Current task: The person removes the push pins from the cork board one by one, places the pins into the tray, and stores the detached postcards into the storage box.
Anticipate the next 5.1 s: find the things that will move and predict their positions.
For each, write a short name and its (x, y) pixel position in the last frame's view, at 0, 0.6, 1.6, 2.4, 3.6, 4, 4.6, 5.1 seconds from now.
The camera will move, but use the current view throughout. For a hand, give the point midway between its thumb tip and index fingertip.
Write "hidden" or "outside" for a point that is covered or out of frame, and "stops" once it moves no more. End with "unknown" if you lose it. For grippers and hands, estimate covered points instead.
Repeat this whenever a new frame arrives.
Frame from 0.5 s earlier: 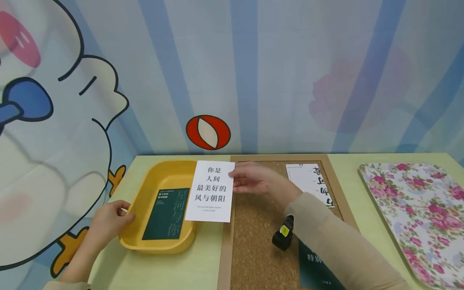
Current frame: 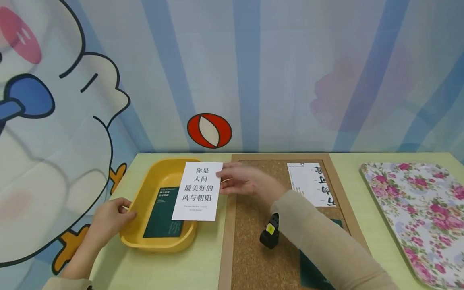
white postcard with four lines of Chinese text: (197, 191) (174, 194) (159, 212) (158, 213) (166, 217) stops
left hand: (140, 206) (141, 206) (142, 207) (142, 206) (143, 202) (147, 194) (181, 192) (217, 214)
right hand: (214, 171) (191, 174) (173, 190) (174, 192) (192, 180) (219, 172) (256, 171) (288, 174)

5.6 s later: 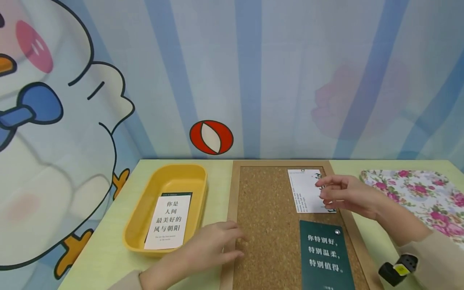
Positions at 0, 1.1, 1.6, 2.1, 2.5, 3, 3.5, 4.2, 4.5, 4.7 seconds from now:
left hand: (244, 239) (301, 268) (308, 268) stops
right hand: (312, 187) (328, 204) (329, 211) (328, 217) (327, 222) (325, 224) stops

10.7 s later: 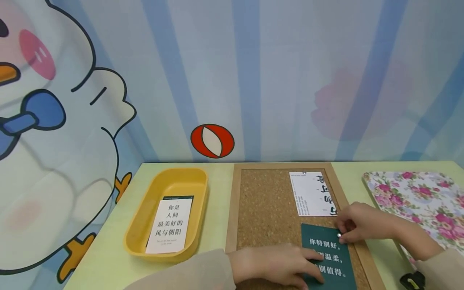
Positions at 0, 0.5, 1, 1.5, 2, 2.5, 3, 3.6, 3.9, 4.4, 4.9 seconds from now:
silver push pin: (339, 235) (338, 235) (339, 235) (339, 235) (339, 235) (338, 235) (339, 235) (338, 232) (337, 231) (339, 226) (344, 222)
right hand: (332, 230) (330, 230) (330, 230) (329, 230) (331, 230) (329, 229) (330, 229) (331, 228) (329, 226) (332, 222) (335, 218)

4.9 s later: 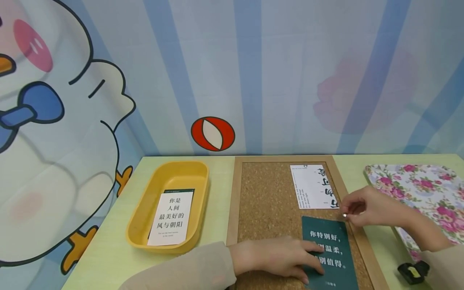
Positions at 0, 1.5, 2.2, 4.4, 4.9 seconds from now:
silver push pin: (344, 215) (376, 205) (391, 198) hidden hidden
right hand: (335, 212) (363, 200) (376, 194) unknown

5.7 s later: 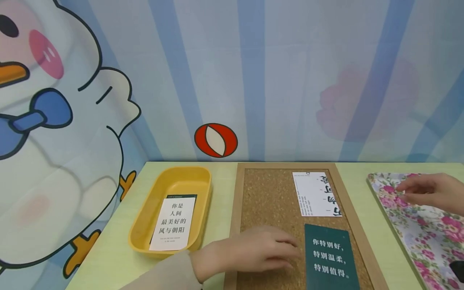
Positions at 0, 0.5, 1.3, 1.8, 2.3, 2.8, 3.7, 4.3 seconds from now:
left hand: (292, 253) (273, 240) (218, 217) (183, 208) (161, 204) (151, 204) stops
right hand: (385, 189) (367, 192) (346, 206) (335, 216) (327, 221) (321, 222) (320, 231) (320, 229)

